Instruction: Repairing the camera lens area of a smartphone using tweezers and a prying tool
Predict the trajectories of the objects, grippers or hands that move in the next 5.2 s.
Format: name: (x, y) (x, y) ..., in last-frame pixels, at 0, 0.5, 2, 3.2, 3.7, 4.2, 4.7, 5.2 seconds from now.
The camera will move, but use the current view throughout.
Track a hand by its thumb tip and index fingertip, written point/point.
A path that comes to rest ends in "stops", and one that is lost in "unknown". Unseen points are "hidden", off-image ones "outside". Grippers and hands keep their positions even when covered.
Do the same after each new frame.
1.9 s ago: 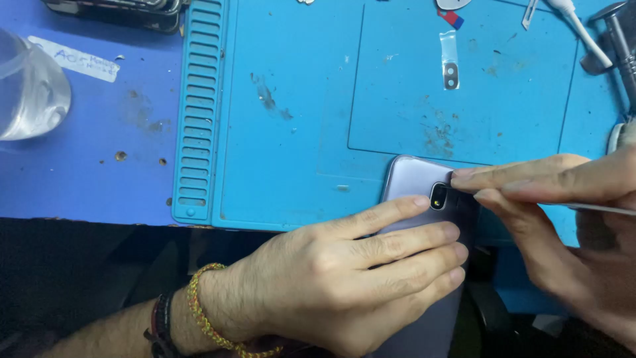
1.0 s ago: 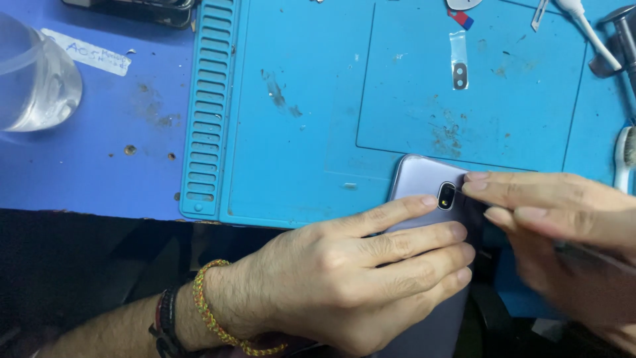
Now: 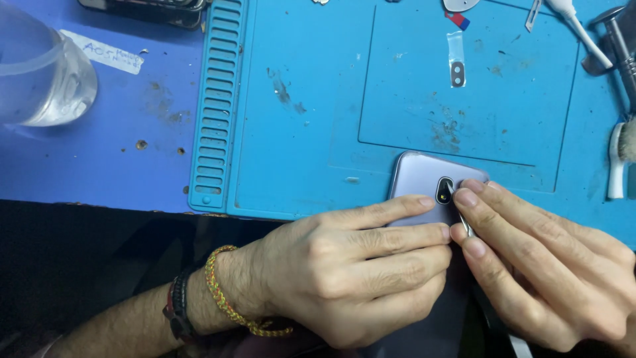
flat-handled steel scalpel: (487, 268) (485, 270) (551, 110) (480, 84) (458, 84) (446, 83) (435, 84) (423, 85)
left hand: (429, 284)/(436, 278) (427, 281)/(434, 275) (429, 276)/(438, 267) (429, 284)/(421, 284) (429, 287)/(420, 289) (431, 288)/(423, 288) (439, 283)/(424, 286) (442, 282)/(422, 288)
right hand: (482, 265)/(465, 236) (473, 239)/(465, 222) (485, 135)/(529, 69) (452, 141)/(466, 124) (441, 150)/(460, 148) (438, 155)/(456, 153) (435, 159)/(455, 155) (427, 157)/(463, 159)

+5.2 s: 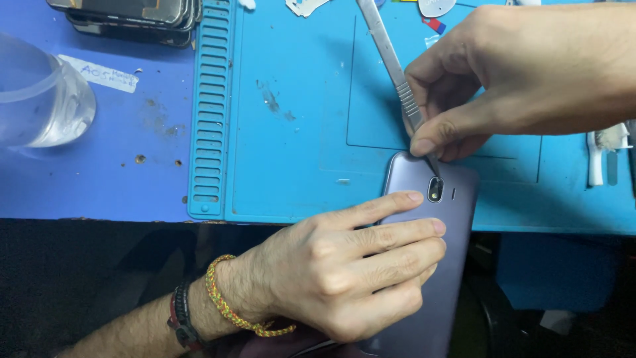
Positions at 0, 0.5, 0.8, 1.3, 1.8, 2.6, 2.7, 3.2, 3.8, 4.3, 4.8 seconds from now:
flat-handled steel scalpel: (400, 85) (398, 89) (384, 99) (393, 93) (424, 81) (546, 90) (554, 113) (558, 193) (565, 164) (559, 220) (506, 273)
left hand: (423, 272)/(407, 280) (424, 269)/(411, 277) (426, 268)/(410, 277) (430, 269)/(411, 278) (428, 270)/(407, 279) (428, 267)/(400, 282) (426, 270)/(401, 281) (421, 271)/(408, 276) (413, 280)/(403, 283) (423, 276)/(411, 277) (427, 269)/(421, 268)
right hand: (409, 154)/(443, 154) (408, 153)/(441, 156) (414, 152)/(455, 152) (421, 145)/(463, 152) (427, 146)/(445, 152) (473, 152)/(472, 143) (480, 155)/(485, 148) (485, 183)/(515, 178) (497, 163)/(527, 166) (481, 194)/(496, 198) (490, 257)/(464, 223)

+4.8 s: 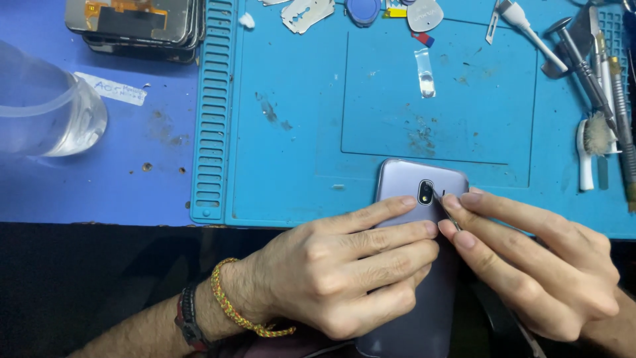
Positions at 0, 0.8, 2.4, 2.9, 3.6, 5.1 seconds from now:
lavender smartphone: (413, 261) (415, 265) (408, 258) (402, 251) stops
flat-handled steel scalpel: (489, 273) (577, 135) (496, 137) stops
black curved tweezers: hidden hidden (580, 210) (541, 186) (536, 198) (539, 200)
left hand: (418, 271)/(414, 271) (426, 269)/(396, 283) (418, 264)/(393, 277) (406, 260)/(397, 269) stops
right hand: (480, 260)/(455, 228) (524, 167)/(580, 177) (560, 216)/(585, 161) (490, 179)/(512, 175) (477, 184)/(483, 194) (488, 185)/(522, 186)

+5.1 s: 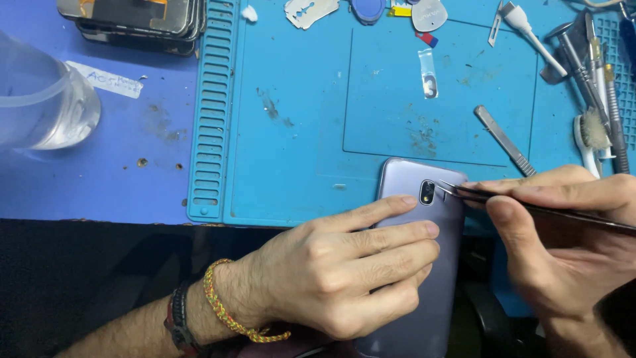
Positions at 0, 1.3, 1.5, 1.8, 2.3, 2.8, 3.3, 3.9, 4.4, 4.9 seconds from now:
lavender smartphone: (411, 261) (412, 260) (411, 260) (411, 261) (411, 261) (412, 263) (416, 265) (415, 266) (427, 267) (352, 232)
black curved tweezers: (547, 210) (545, 205) (544, 199) (541, 231) (545, 197) (548, 212) (592, 135) (587, 156) outside (634, 195)
left hand: (418, 272)/(409, 277) (418, 270)/(408, 276) (418, 271)/(408, 277) (417, 271)/(406, 279) (421, 273)/(407, 279) (420, 273)/(408, 279) (430, 270)/(400, 286) (430, 270)/(404, 286) (440, 297)/(444, 292) (273, 284)/(322, 224)
right hand: (496, 194)/(530, 195) (484, 191)/(499, 191) (486, 191)/(517, 188) (482, 189)/(480, 202) (490, 186)/(522, 191) (507, 198)/(539, 196) (549, 124)/(572, 127) (530, 133)/(550, 137) (595, 176)/(549, 183) (579, 168)/(567, 174)

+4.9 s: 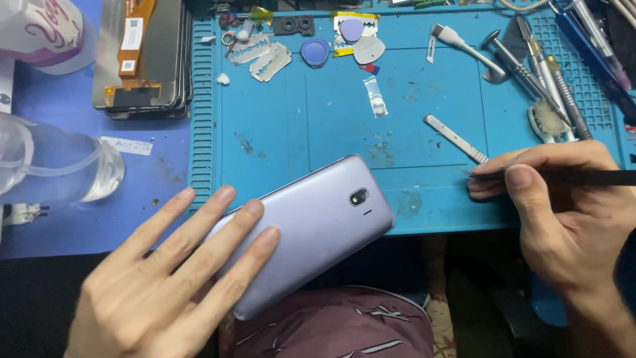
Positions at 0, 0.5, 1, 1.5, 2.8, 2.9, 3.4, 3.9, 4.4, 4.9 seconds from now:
lavender smartphone: (296, 237) (318, 189) (324, 186) stops
black curved tweezers: (566, 177) (570, 181) (524, 235) (489, 235) (478, 241) (475, 250) (458, 243) (447, 251) (438, 251) (516, 220)
left hand: (223, 278)/(273, 233) (232, 183)/(267, 128) (359, 226)/(351, 162) (361, 222)/(335, 153) (361, 235)/(334, 155) stops
right hand: (512, 159)/(508, 165) (513, 167)/(529, 161) (458, 205)/(477, 217) (427, 202)/(445, 197) (434, 230)/(421, 202) (439, 218)/(417, 204) (422, 237)/(416, 203) (406, 227)/(413, 214) (399, 221)/(409, 215) (461, 186)/(472, 185)

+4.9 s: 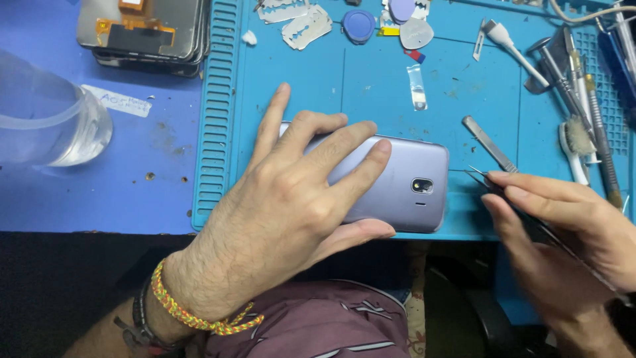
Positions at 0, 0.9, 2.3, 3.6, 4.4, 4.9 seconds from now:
lavender smartphone: (360, 179) (361, 180) (381, 186) (357, 180) stops
black curved tweezers: (550, 234) (531, 239) (634, 128) hidden hidden hidden
round-handled metal prying tool: hidden hidden hidden (626, 189) (539, 258) (482, 266)
left hand: (391, 234)/(384, 147) (393, 235)/(388, 151) (392, 235)/(404, 153) (386, 235)/(381, 150) (388, 232)/(378, 143) (386, 232)/(374, 142)
right hand: (490, 192)/(505, 193) (480, 202)/(494, 199) outside (634, 272)/(599, 166) (469, 217)/(477, 228) (442, 252)/(456, 237)

